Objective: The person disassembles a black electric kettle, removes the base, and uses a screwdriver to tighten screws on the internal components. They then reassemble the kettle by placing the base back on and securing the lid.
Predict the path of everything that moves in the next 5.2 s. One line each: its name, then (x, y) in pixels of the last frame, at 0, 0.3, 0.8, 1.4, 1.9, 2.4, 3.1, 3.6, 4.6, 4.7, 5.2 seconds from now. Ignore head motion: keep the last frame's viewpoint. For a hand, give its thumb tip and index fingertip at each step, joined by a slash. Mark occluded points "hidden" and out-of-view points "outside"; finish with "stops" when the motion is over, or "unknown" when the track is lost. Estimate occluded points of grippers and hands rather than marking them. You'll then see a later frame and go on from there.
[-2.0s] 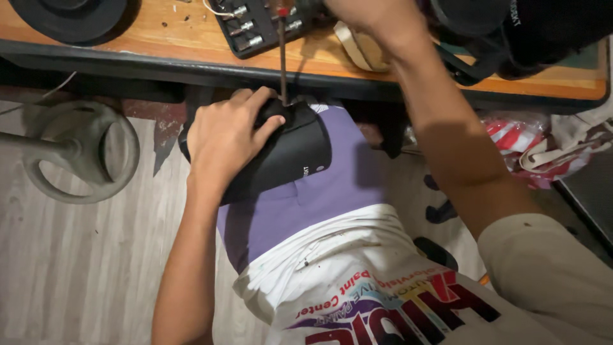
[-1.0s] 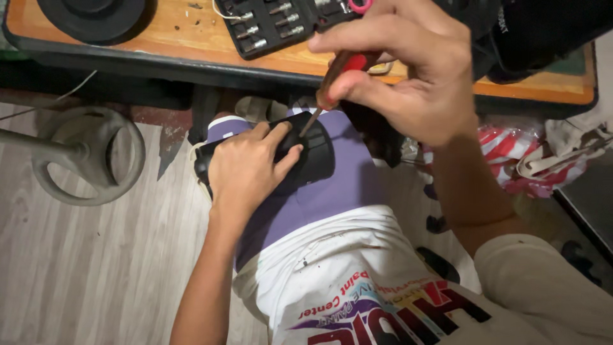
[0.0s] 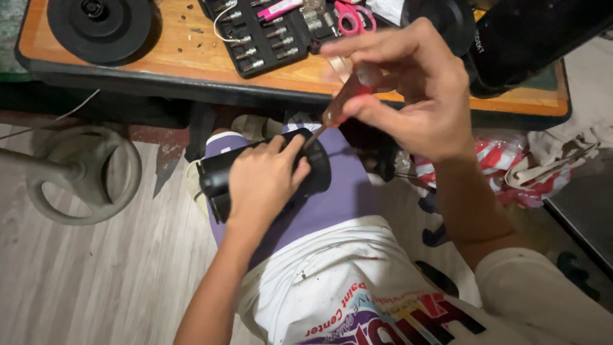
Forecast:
red-handled screwdriver: (340, 105) (344, 108) (345, 113) (353, 116) (348, 112) (370, 111) (363, 114) (362, 114) (362, 116) (359, 114) (368, 110)
left hand: (306, 160)/(296, 146) (313, 157)/(299, 146) (307, 162)/(298, 150) (309, 163)/(297, 156) stops
right hand: (347, 102)/(363, 54) (357, 92)/(346, 63) (374, 101)/(367, 72) (387, 103)/(377, 66) (362, 101)/(363, 57) (387, 96)/(420, 54) (377, 104)/(415, 61) (381, 104)/(406, 66) (379, 115)/(397, 75) (377, 112)/(397, 70) (392, 97)/(403, 68)

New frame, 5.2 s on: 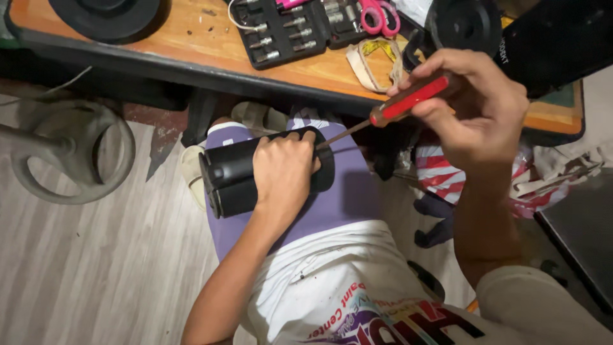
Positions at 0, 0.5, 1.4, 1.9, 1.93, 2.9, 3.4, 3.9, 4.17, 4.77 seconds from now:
right hand: (413, 100)/(426, 71) (420, 101)/(407, 67) (424, 107)/(420, 85) (412, 83)/(423, 64) (411, 81)/(425, 60) (425, 95)/(418, 68) (426, 93)/(423, 67) (418, 98)/(435, 69) (439, 91)/(426, 57) (430, 93)/(430, 67)

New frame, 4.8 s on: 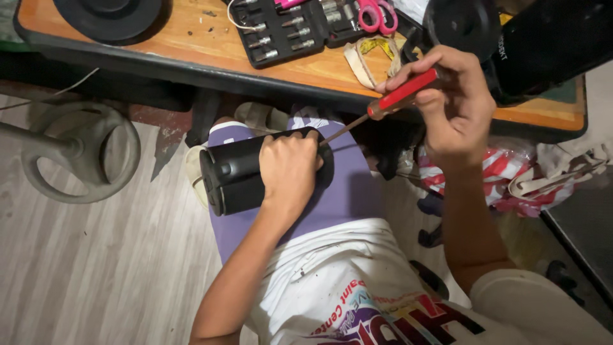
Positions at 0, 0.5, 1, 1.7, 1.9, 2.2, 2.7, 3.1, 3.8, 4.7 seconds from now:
black electric kettle: (268, 172) (268, 175) (280, 166) (289, 158) (286, 159) (273, 163) (290, 148) (289, 148) (297, 156) (307, 154)
red-handled screwdriver: (382, 106) (389, 101) (398, 51) (405, 10) (403, 11) (396, 17) (396, 17) hidden hidden hidden
left hand: (317, 155)/(308, 149) (316, 161)/(305, 148) (314, 149)/(305, 137) (280, 151)/(272, 127) (271, 152)/(264, 128) (305, 157)/(294, 124) (293, 181)/(255, 118) (294, 181)/(240, 122) (303, 172)/(262, 113) (332, 181)/(294, 145)
right hand: (424, 87)/(424, 63) (430, 86)/(423, 60) outside (401, 40)/outside (396, 44)/(412, 9) (312, 154)/(308, 105) (340, 125)/(337, 133) (357, 117)/(344, 127) (373, 110)/(355, 135) (366, 119)/(350, 141)

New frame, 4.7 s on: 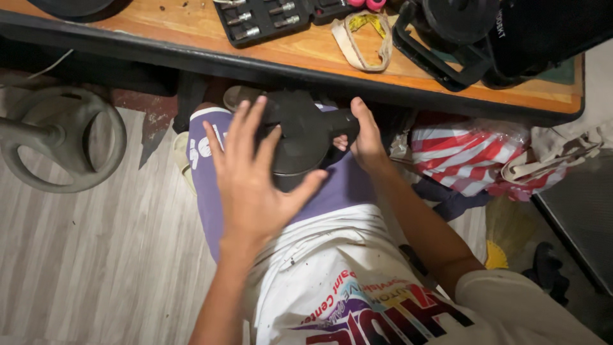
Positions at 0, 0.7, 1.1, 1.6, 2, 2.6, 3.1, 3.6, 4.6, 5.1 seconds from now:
black electric kettle: (295, 139) (307, 138) (310, 141) (308, 151) (307, 157) (311, 163) (306, 157) (277, 160) (287, 174) (288, 174)
left hand: (321, 170)/(279, 131) (327, 183)/(298, 124) (328, 194)/(306, 126) (325, 211)/(265, 110) (319, 209)/(251, 123) (322, 214)/(255, 134) (324, 203)/(254, 128) (288, 211)/(213, 140) (273, 197)/(233, 120) (277, 198)/(236, 123)
right hand: (359, 99)/(342, 123) (332, 163)/(312, 108) (341, 187)/(312, 135) (358, 191)/(350, 129) (408, 159)/(402, 99) (425, 162)/(433, 109) (364, 192)/(367, 130) (332, 175)/(329, 112) (336, 150)/(331, 125) (335, 151)/(332, 127)

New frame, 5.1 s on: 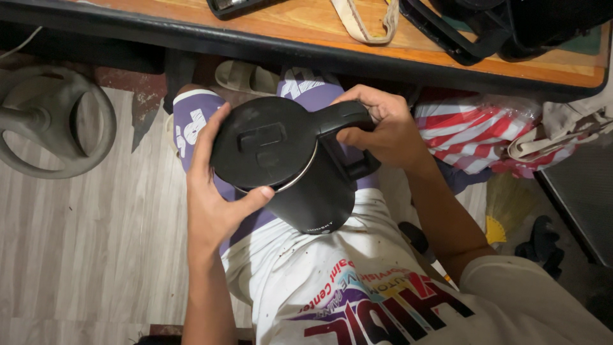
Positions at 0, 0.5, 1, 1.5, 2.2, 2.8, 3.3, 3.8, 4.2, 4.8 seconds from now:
black electric kettle: (285, 163) (294, 157) (301, 152) (313, 151) (319, 149) (324, 149) (301, 152) (305, 155) stops
left hand: (274, 190)/(227, 108) (283, 185)/(236, 113) (300, 175)/(259, 118) (344, 175)/(230, 105) (355, 170)/(259, 109) (360, 183)/(268, 116) (321, 195)/(235, 123) (311, 203)/(251, 114) (311, 200)/(254, 108) (321, 190)/(251, 104)
right hand: (335, 137)/(332, 110) (352, 124)/(349, 101) (363, 105)/(356, 92) (381, 104)/(358, 89) (352, 143)/(343, 118) (339, 154)/(344, 132) (342, 194)/(302, 138) (352, 195)/(312, 140) (346, 193)/(308, 141) (419, 104)/(400, 55)

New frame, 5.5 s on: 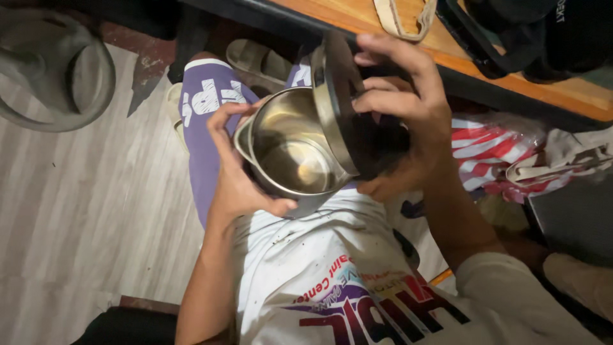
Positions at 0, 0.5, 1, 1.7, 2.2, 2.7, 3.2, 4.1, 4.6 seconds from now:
black electric kettle: (302, 149) (301, 146) (302, 147) (260, 134) (264, 139) (265, 138) (268, 141) (289, 138) (300, 142)
left hand: (301, 200)/(241, 109) (304, 196)/(241, 113) (311, 188)/(255, 99) (240, 161)/(169, 85) (244, 153)/(179, 86) (245, 153)/(181, 86) (244, 157)/(186, 93) (292, 171)/(216, 99) (304, 204)/(252, 101)
right hand: (351, 188)/(360, 96) (331, 192)/(313, 131) (332, 180)/(314, 134) (352, 110)/(335, 103) (360, 99)/(343, 98) (361, 97)/(344, 98) (358, 98)/(342, 99) (376, 110)/(356, 106) (395, 128)/(373, 118)

